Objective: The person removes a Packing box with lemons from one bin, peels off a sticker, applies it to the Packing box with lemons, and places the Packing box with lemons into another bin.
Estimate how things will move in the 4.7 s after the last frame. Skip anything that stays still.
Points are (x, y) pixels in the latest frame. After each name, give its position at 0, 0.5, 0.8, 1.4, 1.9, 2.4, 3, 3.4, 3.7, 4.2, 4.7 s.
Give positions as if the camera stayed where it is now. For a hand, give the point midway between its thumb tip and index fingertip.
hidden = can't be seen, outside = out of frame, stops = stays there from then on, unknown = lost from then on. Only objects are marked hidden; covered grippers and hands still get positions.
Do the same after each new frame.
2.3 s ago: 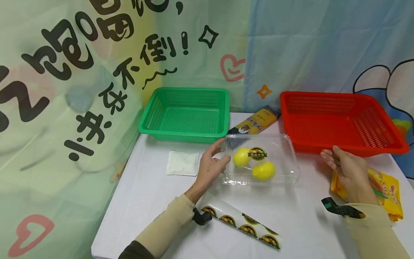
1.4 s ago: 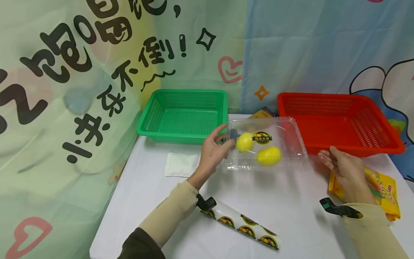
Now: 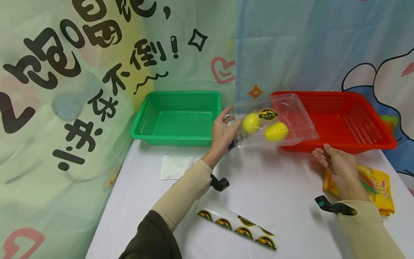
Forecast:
clear plastic box with lemons: (274, 122) (280, 117) (286, 113) (296, 110) (303, 108) (308, 109) (316, 109) (320, 109) (325, 108) (330, 110) (329, 113)
left hand: (240, 114) (246, 108) (251, 104) (262, 99) (270, 98) (274, 98) (282, 98) (286, 98) (290, 98) (295, 99) (297, 102)

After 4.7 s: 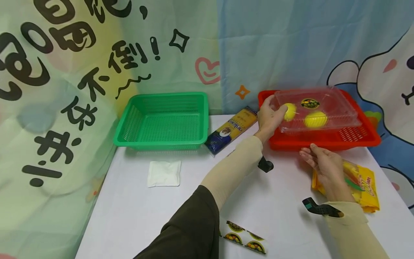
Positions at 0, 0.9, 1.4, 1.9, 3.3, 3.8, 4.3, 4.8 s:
clear plastic box with lemons: (315, 111) (316, 114) (316, 115) (316, 116) (309, 121) stops
left hand: (283, 100) (287, 104) (288, 105) (290, 106) (288, 117) unknown

